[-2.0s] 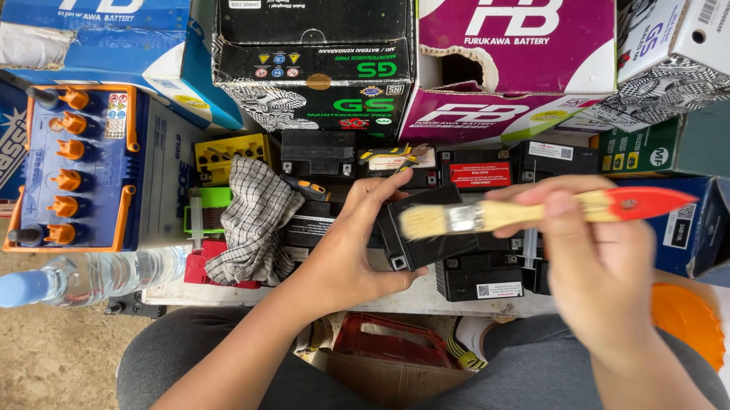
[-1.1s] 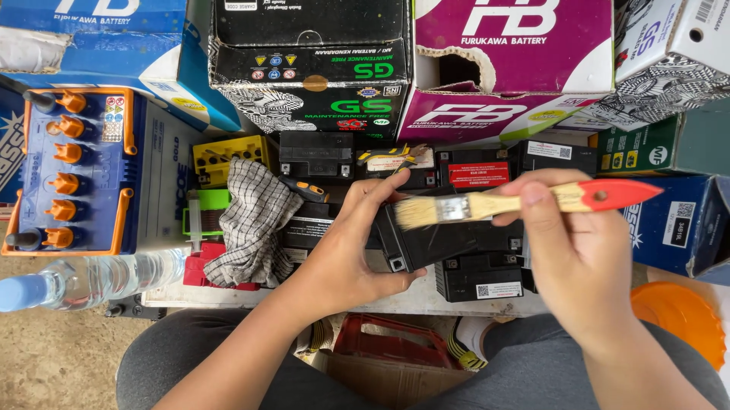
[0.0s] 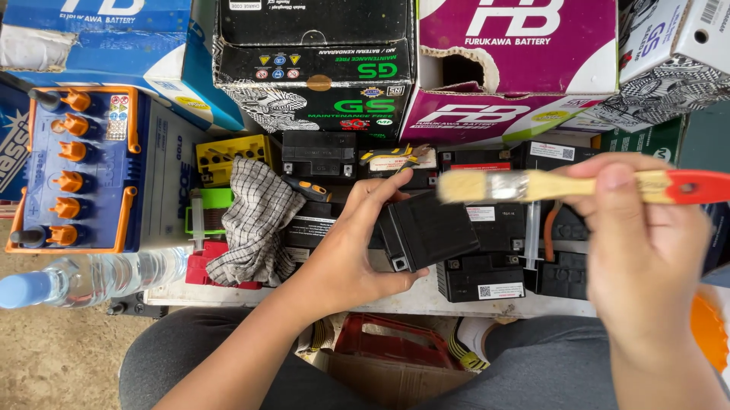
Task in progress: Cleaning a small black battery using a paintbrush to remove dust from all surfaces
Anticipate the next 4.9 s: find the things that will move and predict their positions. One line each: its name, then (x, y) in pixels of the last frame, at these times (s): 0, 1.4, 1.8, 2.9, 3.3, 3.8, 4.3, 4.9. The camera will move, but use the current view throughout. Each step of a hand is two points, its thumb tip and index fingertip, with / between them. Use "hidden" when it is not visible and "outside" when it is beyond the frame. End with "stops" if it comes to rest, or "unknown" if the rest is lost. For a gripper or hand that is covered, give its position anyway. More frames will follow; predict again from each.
wooden paintbrush with red handle tip: (587, 187) (561, 206) (610, 188) (537, 200) (603, 180) (607, 181) (533, 202) (589, 201)
right hand: (609, 170)/(577, 175) (574, 188)/(539, 197) (610, 169)/(576, 180) (542, 187)/(513, 191) (624, 158)/(588, 169) (609, 161)/(572, 169) (541, 183)/(507, 192) (589, 180)/(557, 190)

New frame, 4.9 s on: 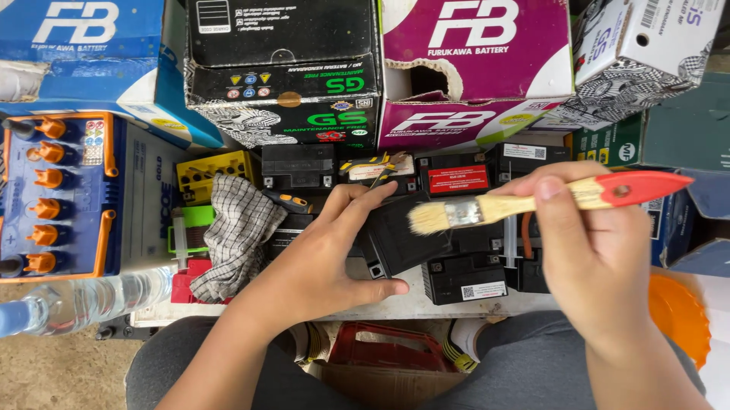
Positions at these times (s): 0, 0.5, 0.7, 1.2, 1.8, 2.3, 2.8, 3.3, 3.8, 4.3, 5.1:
wooden paintbrush with red handle tip: (547, 199) (500, 186) (491, 181) (502, 206) (535, 194) (526, 192) (552, 178) (497, 195) (496, 194) (497, 193) (510, 190)
right hand: (545, 180)/(519, 191) (499, 164)/(468, 188) (492, 158)/(467, 184) (511, 185)/(476, 202) (546, 169)/(514, 185) (544, 171)/(513, 181) (563, 154)/(535, 170) (513, 169)/(489, 189) (512, 174)/(483, 191) (513, 169)/(486, 186) (527, 168)/(501, 183)

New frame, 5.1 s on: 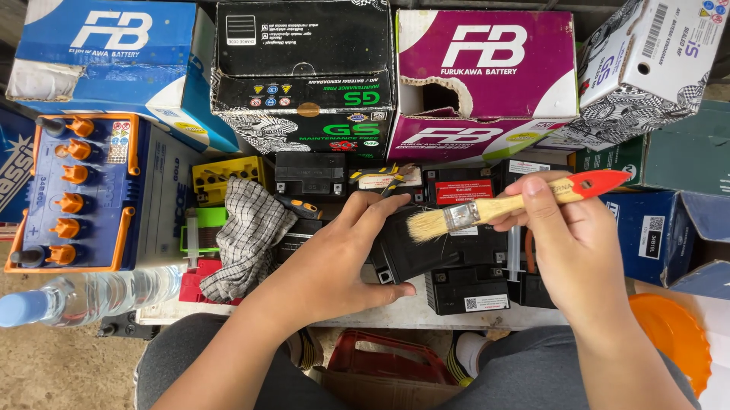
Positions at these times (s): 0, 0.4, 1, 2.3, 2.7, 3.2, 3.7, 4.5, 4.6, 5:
wooden paintbrush with red handle tip: (518, 203) (517, 204) (516, 202) (562, 189) (499, 208) (507, 210) (574, 188) (506, 210) (492, 214) (541, 198)
right hand: (534, 181)/(509, 195) (531, 184)/(508, 197) (528, 184)/(504, 196) (568, 167)/(544, 181) (511, 190)/(488, 203) (519, 195)/(492, 208) (589, 166)/(564, 176) (514, 198)/(489, 207) (504, 199)/(483, 208) (548, 176)/(527, 192)

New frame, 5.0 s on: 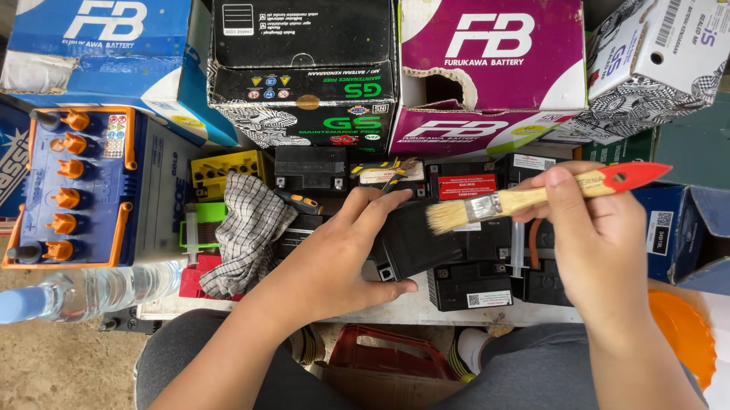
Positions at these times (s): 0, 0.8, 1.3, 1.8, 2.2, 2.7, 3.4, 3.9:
wooden paintbrush with red handle tip: (547, 194) (578, 180) (509, 205) (517, 209) (584, 178) (558, 184) (564, 174) (574, 178)
left hand: (410, 294)/(409, 190) (410, 293)/(409, 191) (410, 291)/(396, 172) stops
right hand: (555, 171)/(533, 187) (582, 164)/(560, 178) (517, 183)/(487, 207) (535, 195)/(508, 203) (579, 160)/(571, 167) (558, 165)/(544, 177) (569, 154)/(549, 166) (573, 161)/(555, 176)

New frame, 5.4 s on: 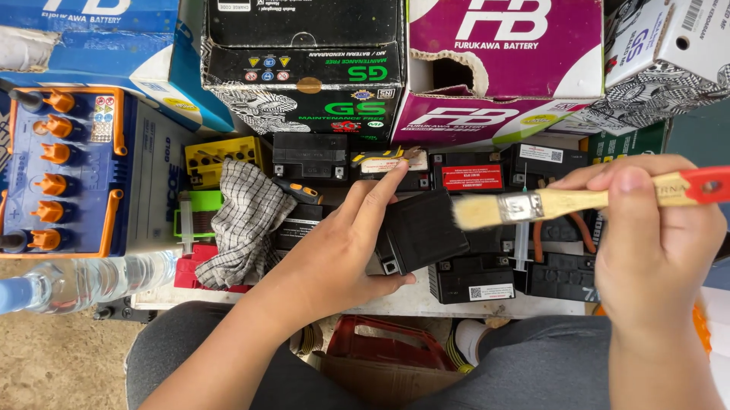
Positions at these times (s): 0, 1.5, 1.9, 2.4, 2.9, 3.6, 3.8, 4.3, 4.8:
wooden paintbrush with red handle tip: (605, 197) (576, 186) (607, 187) (560, 206) (482, 218) (461, 243) (481, 255) (485, 216) (447, 209)
small black battery: (420, 232) (420, 233) (420, 230) (412, 233) (403, 233) (397, 234) stops
left hand: (407, 283)/(402, 163) (393, 282)/(393, 206) (405, 274)/(413, 187) (401, 273)/(413, 193) (383, 286)/(379, 166) (370, 286)/(368, 192) (370, 285)/(369, 195) (370, 284)/(365, 207) (372, 283)/(355, 204)
right hand: (632, 168)/(609, 186) (607, 157)/(573, 173) (637, 159)/(608, 177) (554, 185)/(526, 197) (479, 205)/(452, 211) (453, 234)/(434, 234) (465, 243)/(450, 252) (480, 201)/(461, 202) (449, 198)/(432, 202)

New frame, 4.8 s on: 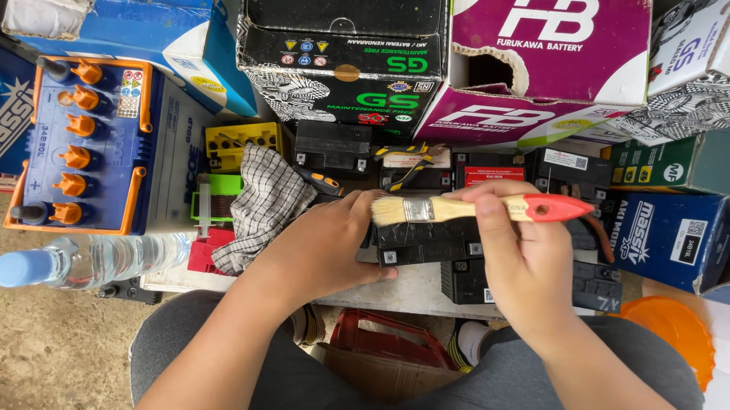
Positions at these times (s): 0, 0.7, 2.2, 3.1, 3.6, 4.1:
wooden paintbrush with red handle tip: (481, 208) (502, 200) (567, 187) (484, 206) (421, 237) (336, 203)
left hand: (390, 278)/(377, 198) (392, 277)/(382, 195) (391, 274)/(381, 194) (340, 255)/(355, 177) (389, 224)/(408, 191) (341, 214)/(346, 182)
right hand: (486, 197)/(464, 201) (511, 187)/(489, 188) (586, 167)/(561, 175) (479, 200)/(470, 193) (397, 260)/(399, 233) (367, 273)/(374, 228)

